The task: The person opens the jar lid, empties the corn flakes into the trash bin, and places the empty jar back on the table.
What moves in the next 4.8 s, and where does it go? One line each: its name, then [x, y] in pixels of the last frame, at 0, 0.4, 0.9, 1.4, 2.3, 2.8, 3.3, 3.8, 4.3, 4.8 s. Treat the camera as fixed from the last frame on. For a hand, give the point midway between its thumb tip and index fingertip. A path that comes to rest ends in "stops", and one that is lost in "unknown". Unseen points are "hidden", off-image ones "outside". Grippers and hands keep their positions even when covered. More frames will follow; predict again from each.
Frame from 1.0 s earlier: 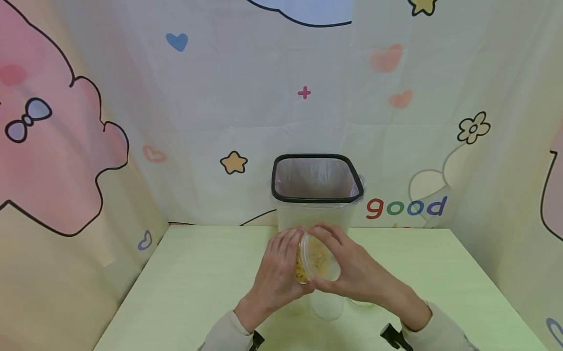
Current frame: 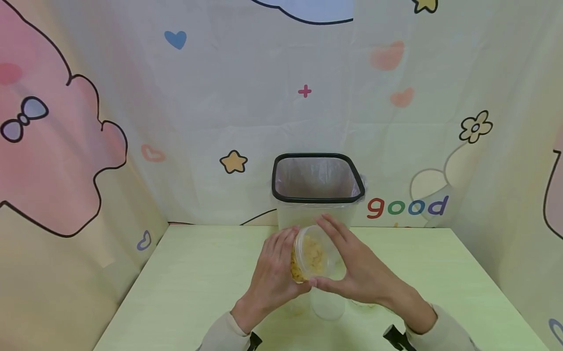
clear plastic corn flake jar: [297, 256] [299, 257] [299, 257] [297, 258] [292, 252] [278, 248] [259, 243] [239, 244] [224, 245] [214, 246]
clear plastic jar lid: [317, 253] [319, 251] [320, 252] [317, 255] [323, 251] [326, 252] [310, 256] [296, 261] [278, 270] [262, 279]
left hand: [307, 250] [307, 250] [308, 251] [306, 249] [298, 245] [281, 241] [262, 239] [245, 239] [229, 240] [220, 241]
right hand: [313, 245] [314, 233] [307, 238] [305, 246] [310, 248] [311, 248] [297, 253] [284, 256] [268, 267] [254, 275]

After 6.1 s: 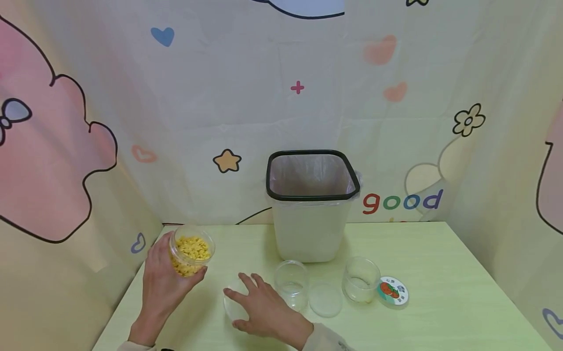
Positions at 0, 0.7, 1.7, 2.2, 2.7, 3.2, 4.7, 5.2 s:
clear plastic corn flake jar: [190, 252] [192, 253] [194, 252] [198, 248] [208, 241] [219, 231] [252, 204] [259, 194]
left hand: [197, 247] [199, 248] [200, 247] [205, 243] [214, 236] [225, 228] [256, 202] [263, 193]
right hand: [234, 299] [239, 304] [232, 293] [235, 284] [247, 272] [265, 258] [317, 205] [333, 182]

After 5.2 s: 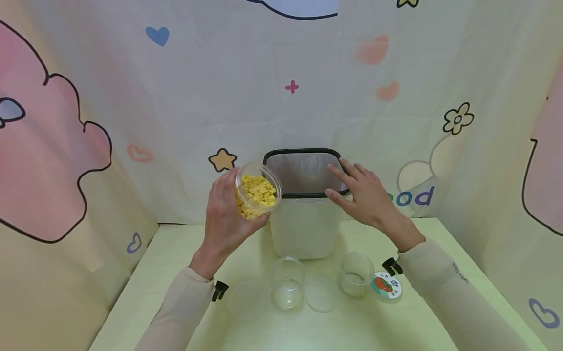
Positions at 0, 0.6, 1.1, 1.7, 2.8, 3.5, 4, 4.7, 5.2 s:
clear plastic corn flake jar: [255, 192] [259, 184] [260, 180] [266, 174] [276, 157] [281, 153] stops
left hand: [259, 191] [261, 183] [262, 179] [269, 173] [278, 156] [286, 154] [290, 156] stops
right hand: [328, 180] [332, 169] [334, 167] [342, 169] stops

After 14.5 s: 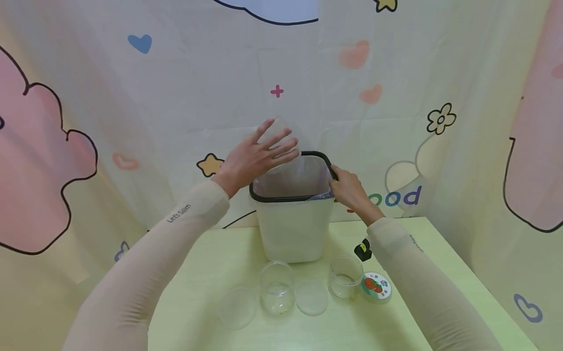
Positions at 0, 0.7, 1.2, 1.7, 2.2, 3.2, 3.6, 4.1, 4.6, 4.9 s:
clear plastic corn flake jar: [275, 145] [275, 155] [269, 156] [266, 156] [264, 155] [254, 165] [248, 170] [230, 183] [219, 196] [218, 204]
left hand: [274, 164] [278, 169] [275, 164] [268, 161] [264, 159] [253, 166] [246, 171] [232, 185] [223, 196] [222, 203]
right hand: [330, 171] [330, 172] [329, 171] [326, 169] [326, 171] [325, 173] [326, 173] [323, 174] [324, 179] [326, 185]

